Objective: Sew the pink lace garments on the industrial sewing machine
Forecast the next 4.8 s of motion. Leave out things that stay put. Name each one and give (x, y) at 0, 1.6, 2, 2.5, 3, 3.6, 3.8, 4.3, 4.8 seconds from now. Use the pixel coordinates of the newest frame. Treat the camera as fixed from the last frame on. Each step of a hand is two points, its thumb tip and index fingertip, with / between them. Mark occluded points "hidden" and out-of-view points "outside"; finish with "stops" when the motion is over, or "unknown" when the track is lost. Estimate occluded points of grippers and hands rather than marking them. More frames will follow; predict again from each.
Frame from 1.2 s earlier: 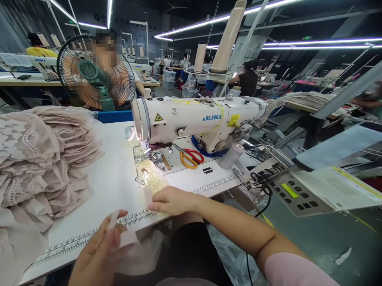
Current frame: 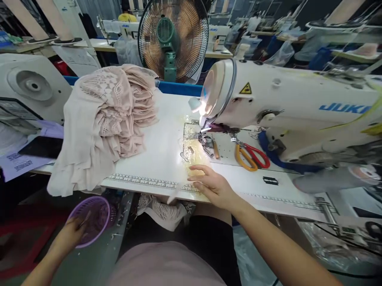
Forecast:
wooden-handled awl: (215, 148) hidden (186, 150) (190, 138) (196, 142) (193, 132) (194, 137) (199, 144) (195, 139)
long pale pink elastic band: (178, 190) (265, 187) (252, 184) (232, 163) (221, 165) (220, 165) (219, 164) (217, 163) (215, 161)
left hand: (97, 218)/(89, 227) (232, 141)/(224, 143) (183, 148)/(178, 153) (188, 136)/(183, 142) (188, 142)/(187, 148) (177, 136)/(180, 140) (183, 138)/(182, 142) (190, 142)/(186, 148) (180, 138)/(183, 143)
right hand: (197, 183)/(190, 183) (266, 177)/(258, 173) (250, 174)/(253, 179) (237, 167)/(244, 176) (225, 162)/(226, 170) (225, 164)/(225, 173) (226, 164)/(223, 170) (222, 161)/(218, 165) (220, 159)/(217, 163)

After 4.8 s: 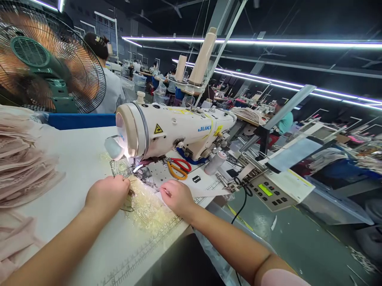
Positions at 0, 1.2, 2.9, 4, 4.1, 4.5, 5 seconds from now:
wooden-handled awl: (131, 182) (141, 188) (140, 185) (137, 183) (136, 183) (136, 184) (133, 178)
left hand: (111, 191)/(118, 194) (123, 195)/(126, 200) (122, 199)/(129, 200) (119, 194)/(125, 197) (120, 194)/(125, 197) (121, 193)/(124, 198) (121, 189)/(124, 191)
right hand: (163, 190)/(162, 195) (158, 189)/(163, 194) (165, 191)/(164, 187) (156, 191)/(157, 189) (158, 191)/(159, 189) (158, 191)/(159, 189) (160, 191)/(161, 185)

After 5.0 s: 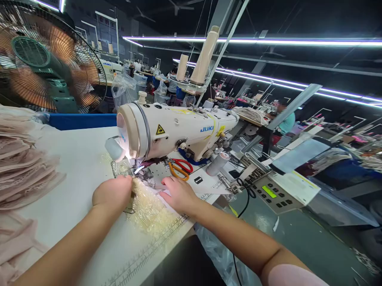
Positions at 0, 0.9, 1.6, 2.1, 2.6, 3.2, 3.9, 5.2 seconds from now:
wooden-handled awl: (134, 179) (133, 177) (132, 176) (133, 176) (131, 176) (131, 178) (130, 178) (161, 212)
long pale pink elastic band: (162, 195) (164, 199) (164, 199) (163, 200) (164, 199) (164, 199) (164, 199) (190, 186)
left hand: (122, 190)/(125, 193) (118, 189)/(123, 190) (119, 185)/(120, 191) (121, 185)/(121, 190) (121, 181)/(120, 189) (121, 182)/(119, 190) (118, 183)/(118, 191) (152, 181)/(144, 196)
right hand: (161, 193)/(162, 186) (163, 189)/(161, 191) (163, 188)/(161, 190) (161, 187)/(160, 190) (163, 187)/(162, 190) (164, 187)/(162, 190) (164, 187)/(163, 190) (151, 211)/(149, 205)

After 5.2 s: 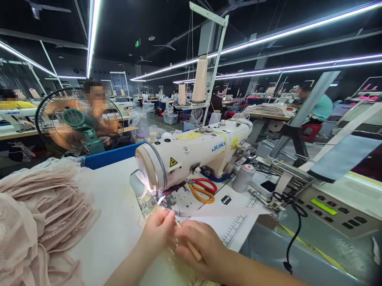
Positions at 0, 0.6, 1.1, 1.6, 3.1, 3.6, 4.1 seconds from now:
wooden-handled awl: (192, 247) (233, 244) (192, 227) (178, 223) (184, 233) (187, 228) (189, 224)
long pale pink elastic band: (216, 213) (222, 209) (219, 211) (215, 212) (224, 210) (224, 208) (223, 206)
left hand: (176, 211)/(171, 228) (167, 218)/(170, 219) (168, 230)/(168, 214) (163, 237)/(167, 227) (167, 229)/(168, 217) unknown
right hand: (181, 246)/(178, 240) (222, 240)/(209, 231) (186, 229)/(182, 226) (173, 222)/(169, 220) (178, 230)/(171, 228) unknown

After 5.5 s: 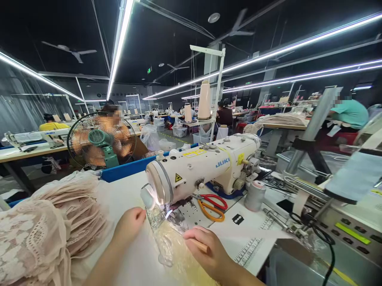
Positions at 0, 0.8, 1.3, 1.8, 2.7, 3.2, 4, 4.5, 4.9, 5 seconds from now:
wooden-handled awl: (196, 242) (199, 244) (199, 239) (200, 237) (201, 234) (201, 234) (188, 246) (186, 246) (188, 245) (190, 245)
long pale pink elastic band: (230, 232) (234, 233) (242, 233) (244, 230) (235, 232) (235, 232) (220, 234) stops
left hand: (143, 212)/(143, 217) (143, 219)/(142, 227) (145, 223)/(146, 229) (162, 241)/(162, 247) (166, 240)/(168, 247) (167, 241)/(168, 245) (177, 246)/(176, 241) (175, 247)/(176, 238) stops
right hand: (189, 241)/(185, 244) (190, 241)/(186, 244) (192, 237)/(189, 243) (194, 238)/(190, 242) (191, 231)/(188, 236) (192, 231)/(188, 236) (182, 246)/(178, 237) stops

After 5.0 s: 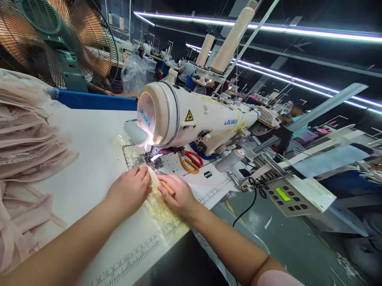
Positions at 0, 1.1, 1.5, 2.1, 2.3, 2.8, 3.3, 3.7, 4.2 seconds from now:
right hand: (160, 188)/(156, 180) (164, 184)/(160, 177) (164, 183)/(160, 178) (166, 184)/(160, 179) (166, 186)/(160, 181) (163, 186)/(157, 179) (164, 186)/(160, 180) stops

